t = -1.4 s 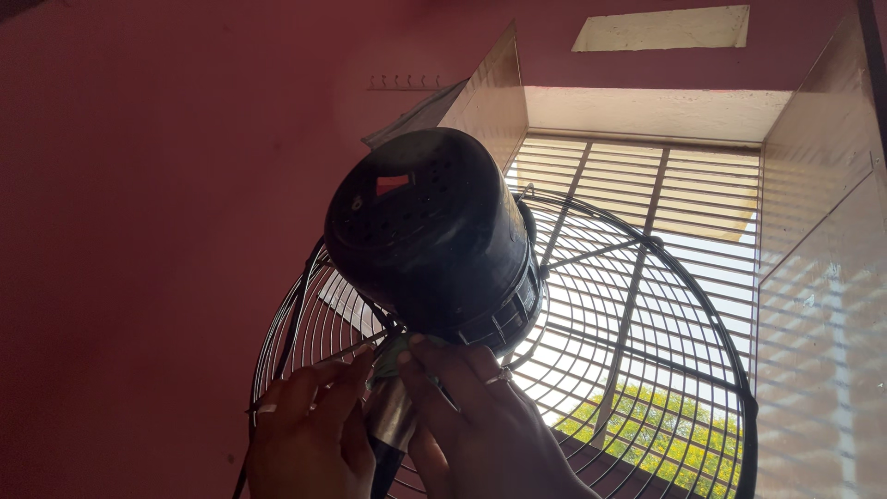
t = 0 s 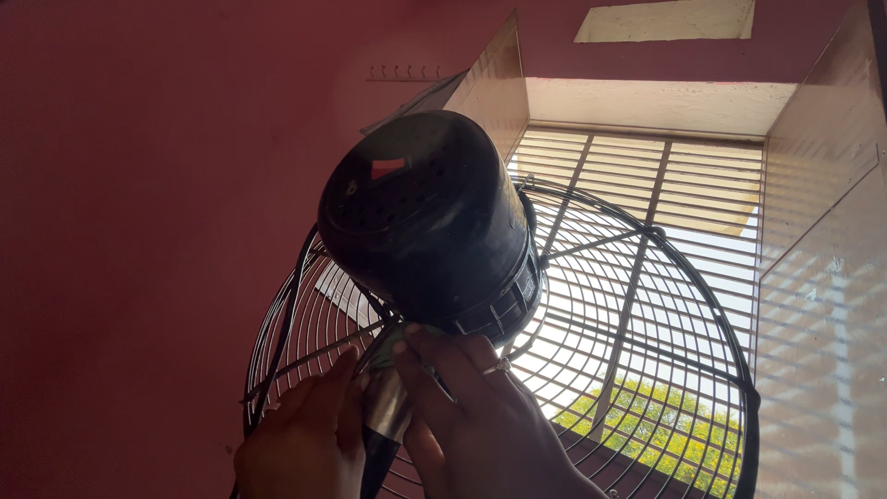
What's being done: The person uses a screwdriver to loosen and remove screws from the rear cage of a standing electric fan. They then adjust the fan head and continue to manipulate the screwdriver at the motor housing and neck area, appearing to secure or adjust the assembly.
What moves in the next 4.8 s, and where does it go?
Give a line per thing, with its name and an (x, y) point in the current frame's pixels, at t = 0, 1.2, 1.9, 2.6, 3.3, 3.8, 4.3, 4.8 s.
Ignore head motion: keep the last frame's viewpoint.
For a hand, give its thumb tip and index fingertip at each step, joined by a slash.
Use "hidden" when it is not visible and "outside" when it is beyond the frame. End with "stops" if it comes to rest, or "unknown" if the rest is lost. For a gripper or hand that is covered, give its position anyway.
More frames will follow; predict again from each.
left hand: (361, 381)/(347, 345) (341, 413)/(347, 357) (352, 415)/(352, 366) (350, 421)/(352, 367) (349, 412)/(352, 362) (358, 386)/(342, 370) (361, 391)/(343, 382) (348, 365)/(346, 370)

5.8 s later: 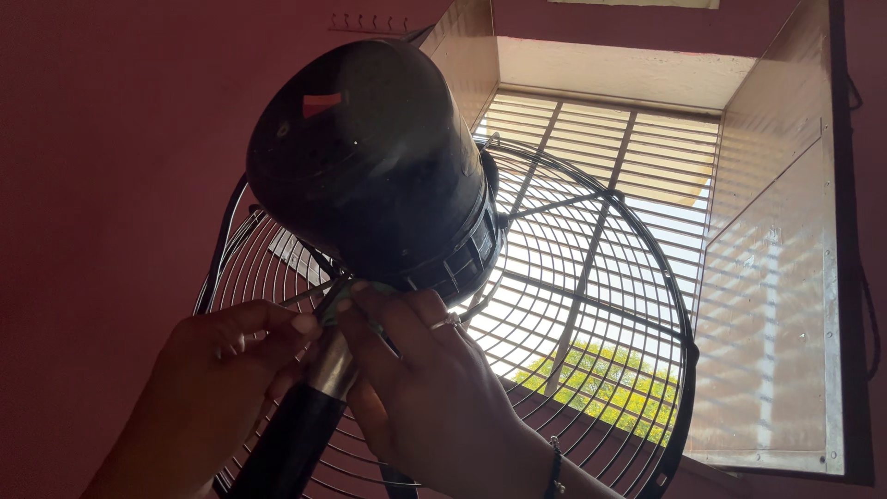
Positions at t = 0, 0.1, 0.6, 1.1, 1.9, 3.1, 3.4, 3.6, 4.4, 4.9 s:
screwdriver: (319, 310) (319, 311) (316, 318) (303, 329) stops
left hand: (309, 322)/(313, 340) (298, 334)/(301, 343) (293, 362)/(296, 324) (297, 354)/(293, 325) (305, 367)/(304, 316) (298, 365)/(303, 313) (304, 366)/(302, 319) (305, 364)/(303, 319) (301, 355)/(294, 317) (284, 379)/(291, 311)

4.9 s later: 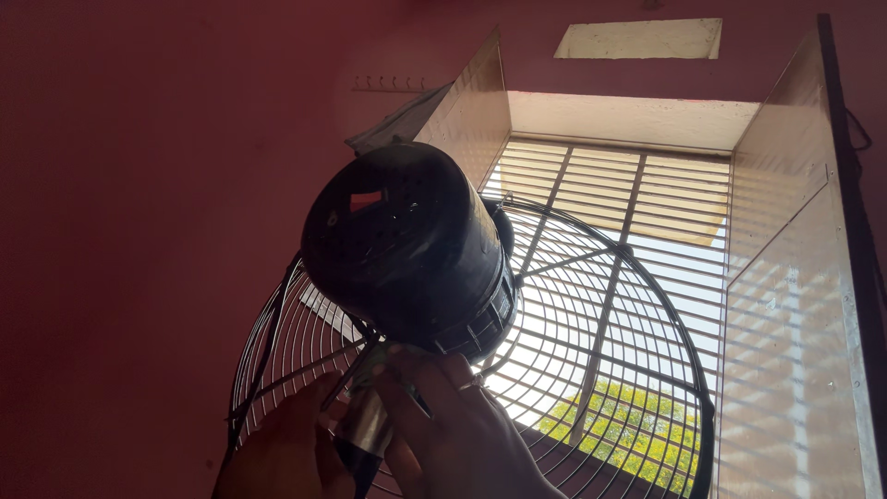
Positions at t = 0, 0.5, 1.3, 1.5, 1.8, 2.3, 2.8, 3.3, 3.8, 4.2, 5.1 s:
left hand: (321, 432)/(327, 368) (310, 419)/(328, 363) (337, 411)/(340, 378) (337, 409)/(336, 375) (334, 409)/(332, 371) (329, 410)/(335, 374) (331, 416)/(336, 381) (341, 402)/(336, 374) (336, 408)/(334, 370) (333, 417)/(335, 372) (341, 404)/(340, 375)

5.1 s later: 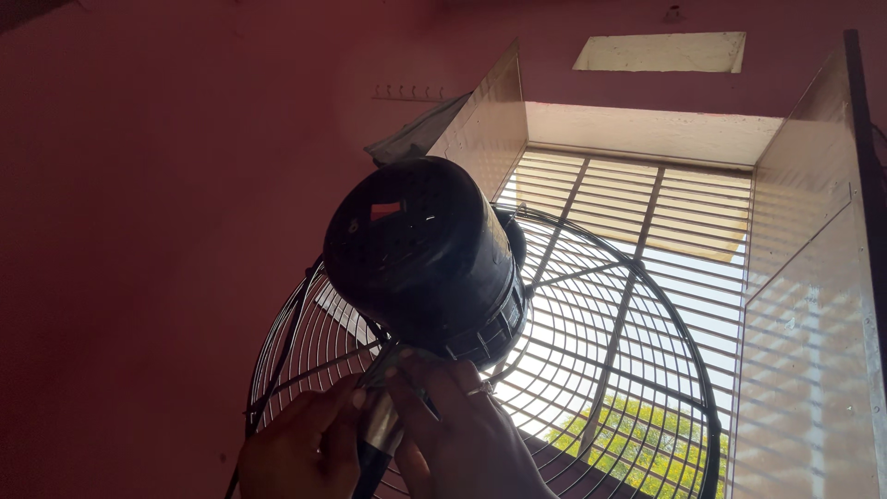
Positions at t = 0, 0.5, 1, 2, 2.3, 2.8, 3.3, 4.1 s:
left hand: (352, 399)/(352, 372) (349, 394)/(345, 374) (348, 397)/(348, 373) (348, 403)/(350, 367) (354, 390)/(361, 371) (360, 383)/(384, 384) (363, 388)/(356, 383) (362, 377)/(369, 382)

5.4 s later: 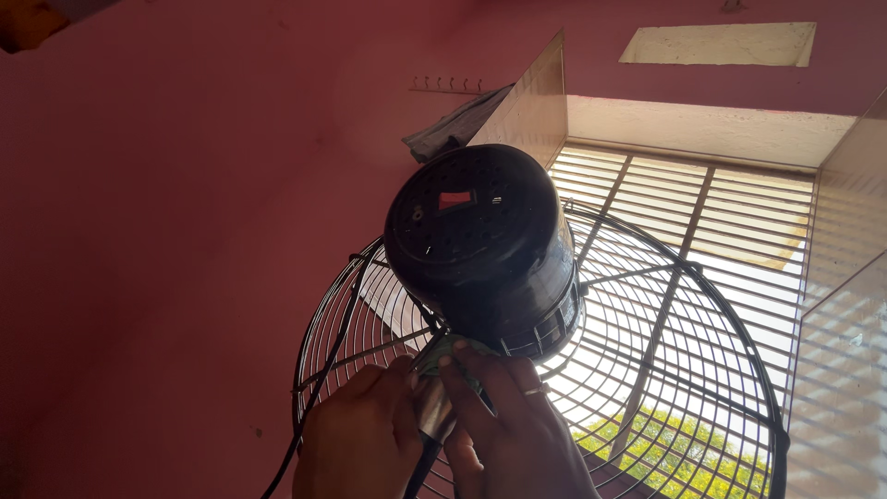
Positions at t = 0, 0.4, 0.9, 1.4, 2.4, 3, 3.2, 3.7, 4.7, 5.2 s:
screwdriver: (419, 360) (419, 361) (417, 366) (393, 386) (397, 386) (389, 387) (391, 393) stops
left hand: (405, 385)/(407, 355) (407, 378)/(411, 358) (407, 397)/(407, 355) (405, 377)/(402, 377) (390, 406)/(389, 398) (381, 407)/(390, 423) (390, 409)/(386, 422) (390, 409)/(386, 406) (389, 419)/(382, 397) (391, 413)/(380, 404)
right hand: (455, 435)/(446, 363) (459, 432)/(447, 367) (442, 401)/(431, 343) (437, 391)/(435, 357) (441, 389)/(438, 367) (444, 386)/(438, 360) (444, 385)/(436, 352) (453, 398)/(447, 361) (460, 409)/(442, 355) (459, 406)/(442, 355)

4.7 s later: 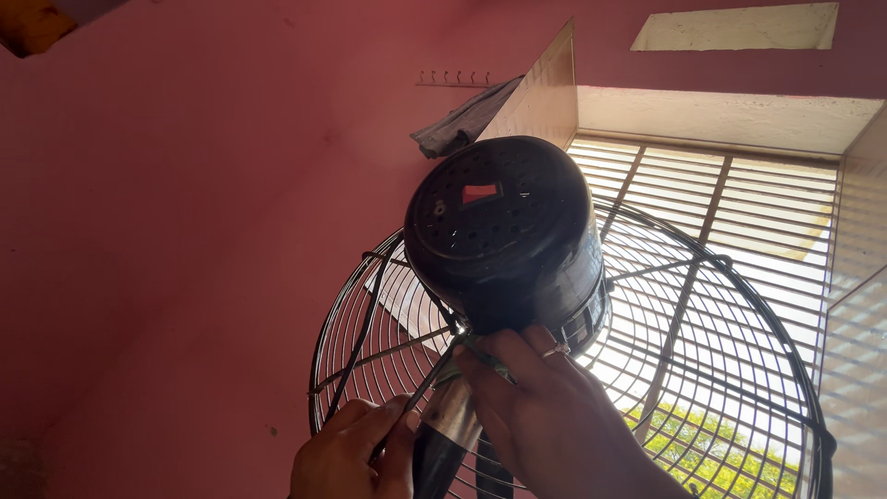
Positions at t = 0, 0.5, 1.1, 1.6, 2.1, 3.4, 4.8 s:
left hand: (409, 420)/(401, 397) (411, 414)/(399, 404) (410, 420)/(397, 406) (411, 416)/(402, 407) (406, 424)/(398, 396) (414, 408)/(401, 452) (406, 402)/(400, 437)
right hand: (484, 411)/(464, 355) (483, 408)/(464, 355) (482, 405)/(465, 357) (478, 400)/(466, 356) (464, 399)/(440, 350) (494, 409)/(466, 358) (479, 400)/(473, 362)

